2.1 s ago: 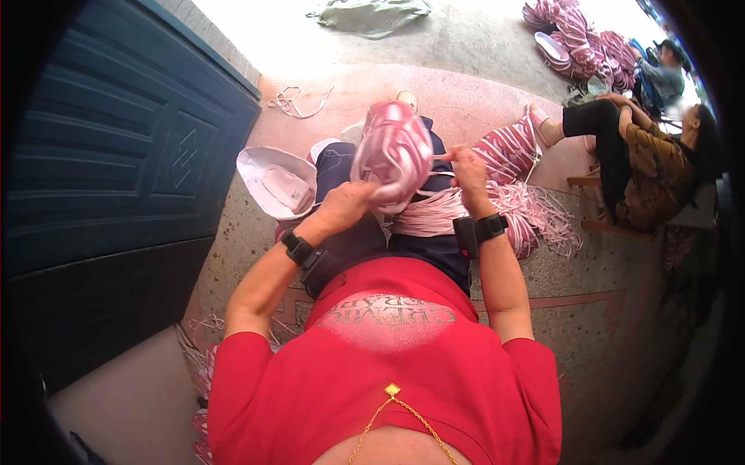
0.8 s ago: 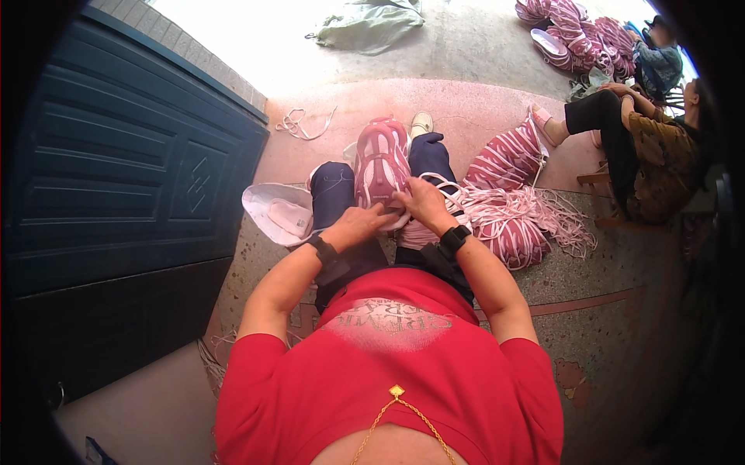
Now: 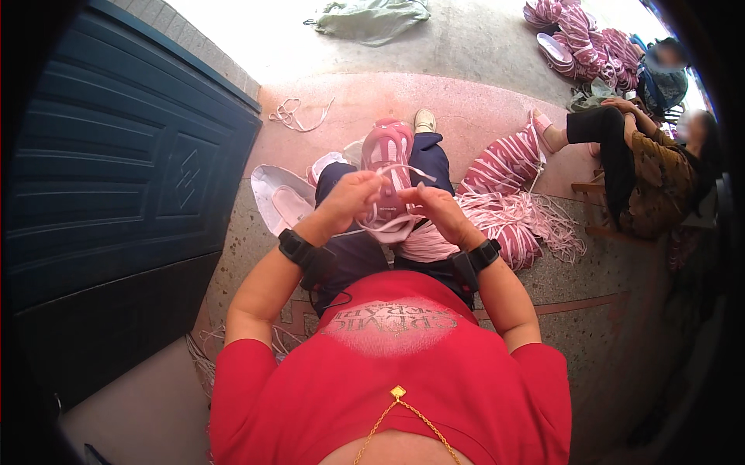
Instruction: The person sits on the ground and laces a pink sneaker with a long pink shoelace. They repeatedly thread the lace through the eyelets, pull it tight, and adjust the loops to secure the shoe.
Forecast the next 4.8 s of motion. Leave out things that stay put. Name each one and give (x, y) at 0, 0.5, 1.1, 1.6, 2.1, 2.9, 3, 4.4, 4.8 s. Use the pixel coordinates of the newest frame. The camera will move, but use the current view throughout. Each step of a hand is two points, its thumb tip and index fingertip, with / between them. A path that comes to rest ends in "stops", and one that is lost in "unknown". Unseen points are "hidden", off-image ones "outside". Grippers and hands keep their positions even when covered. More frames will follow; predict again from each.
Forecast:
pink sneaker upper: (389, 178) (392, 174) (391, 178) (391, 177) (393, 176) (390, 178) (408, 172) stops
long pink shoelace: (402, 170) (435, 180) (391, 165) (388, 165) (388, 167) (388, 162) (389, 168) (447, 184) (439, 178)
left hand: (382, 178)/(389, 188) (417, 186)/(419, 195) (382, 168)/(382, 159) (380, 168)/(381, 156) (378, 165)/(380, 155) (371, 172)/(377, 160) (287, 138)/(285, 139) unknown
right hand: (413, 191)/(397, 199) (462, 129)/(454, 124) (400, 169)/(403, 171) (398, 168)/(402, 170) (392, 172)/(394, 172) (395, 169)/(393, 155) (432, 171)/(434, 162) (662, 236)/(660, 235) (625, 203)/(621, 191)

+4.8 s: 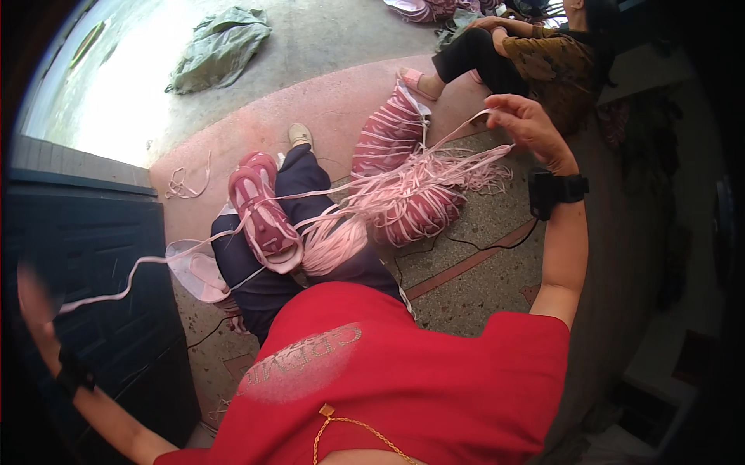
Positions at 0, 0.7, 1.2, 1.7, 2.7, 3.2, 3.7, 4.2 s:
long pink shoelace: (285, 198) (340, 143) (321, 158) (254, 203) (260, 189) (259, 195) (264, 193) (258, 200)
right hand: (496, 115)/(487, 104) (423, 113)/(424, 115) (335, 142)/(320, 157) (479, 99)/(474, 97) (269, 195)/(272, 195) (266, 200)/(268, 194) (275, 204)/(270, 199) (277, 212)/(271, 212)

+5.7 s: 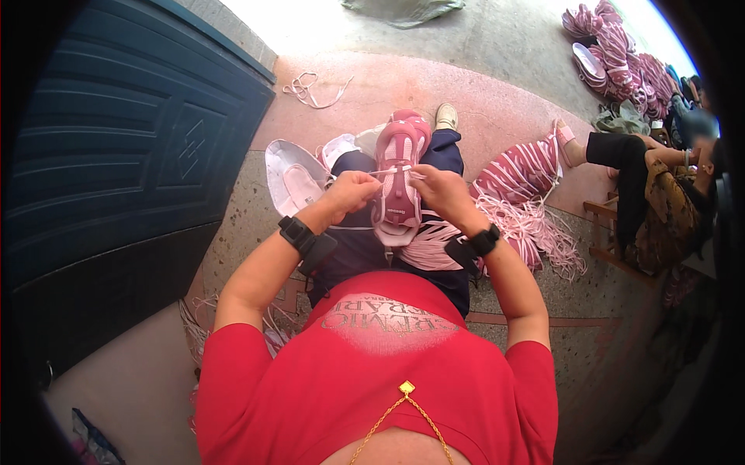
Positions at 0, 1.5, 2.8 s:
long pink shoelace: (395, 171) (388, 167) (414, 181)
left hand: (381, 180)/(380, 188) (385, 177)/(383, 166) (425, 187)/(423, 188)
right hand: (417, 180)/(421, 171) (388, 170)/(392, 173) (428, 172)/(409, 175)

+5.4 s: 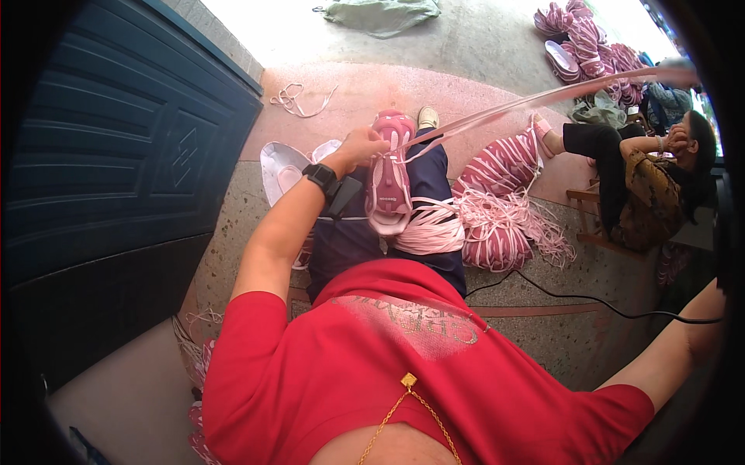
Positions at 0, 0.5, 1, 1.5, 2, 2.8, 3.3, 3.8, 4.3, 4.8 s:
long pink shoelace: (448, 130) (453, 146) (368, 158) (385, 166) (385, 159) (385, 159) (388, 159) (388, 164) (397, 154) (426, 153)
left hand: (386, 150)/(380, 146) (403, 158)/(410, 139) (101, 124)/(98, 136) (293, 126)/(298, 138) (364, 170)/(370, 172) (362, 165)/(358, 167) (372, 169)/(363, 167) (370, 173)/(370, 168) (388, 154)/(382, 151) (403, 151)/(396, 147)

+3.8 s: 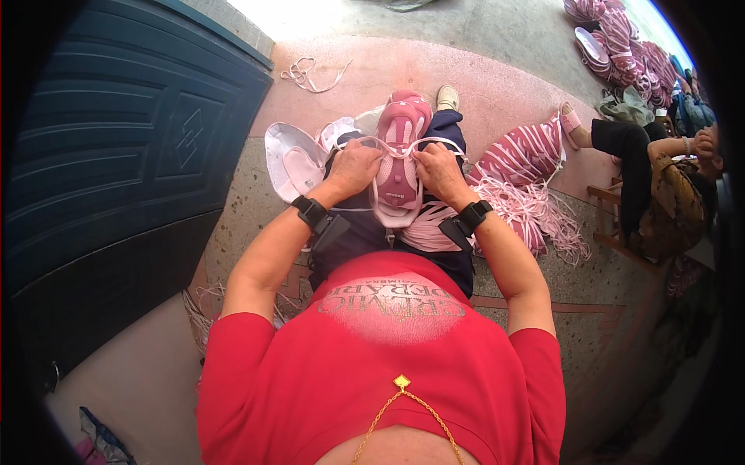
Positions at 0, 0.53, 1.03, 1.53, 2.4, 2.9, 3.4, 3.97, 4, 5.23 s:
long pink shoelace: (399, 152) (409, 143) (438, 149) (439, 150) (384, 144) (454, 154) (396, 170) (399, 152) stops
left hand: (380, 162)/(380, 155) (400, 142)/(393, 139) (417, 140)/(409, 134) (375, 136)/(378, 120) (362, 136)/(364, 124) (412, 147)/(417, 131) (108, 125)/(108, 132) (368, 149)/(373, 156) (370, 152)/(375, 159) (375, 158)/(368, 163)
right hand: (419, 165)/(416, 159) (413, 164)/(411, 160) (623, 144)/(621, 140) (653, 137)/(646, 138) (390, 165)/(394, 166) unknown

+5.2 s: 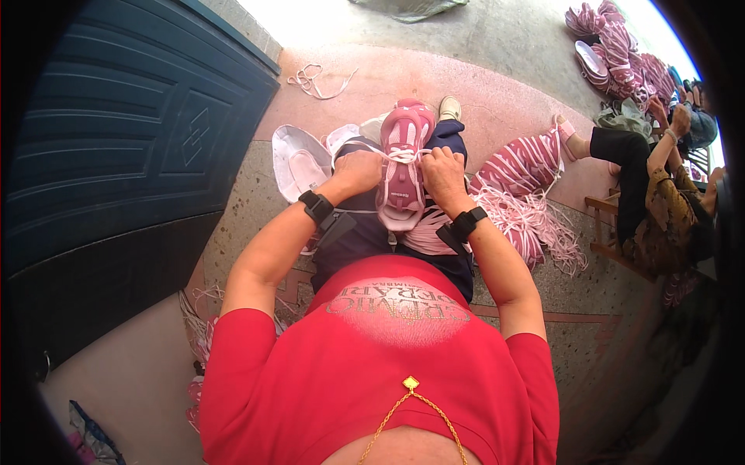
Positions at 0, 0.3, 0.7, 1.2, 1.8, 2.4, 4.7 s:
long pink shoelace: (403, 155) (404, 155) (405, 156) (406, 157) (421, 142) (452, 164) (414, 162)
left hand: (380, 161)/(374, 167) (384, 166)/(382, 167) (387, 166)/(373, 166) (387, 169)/(384, 165) (421, 133)/(417, 130) (397, 157)/(395, 153) (227, 61)/(230, 65)
right hand: (422, 165)/(427, 165) (420, 165)/(427, 167) (419, 170)/(427, 168) (423, 171)/(423, 167) (418, 170)/(418, 166) (700, 181)/(693, 185) (713, 201)/(714, 195)

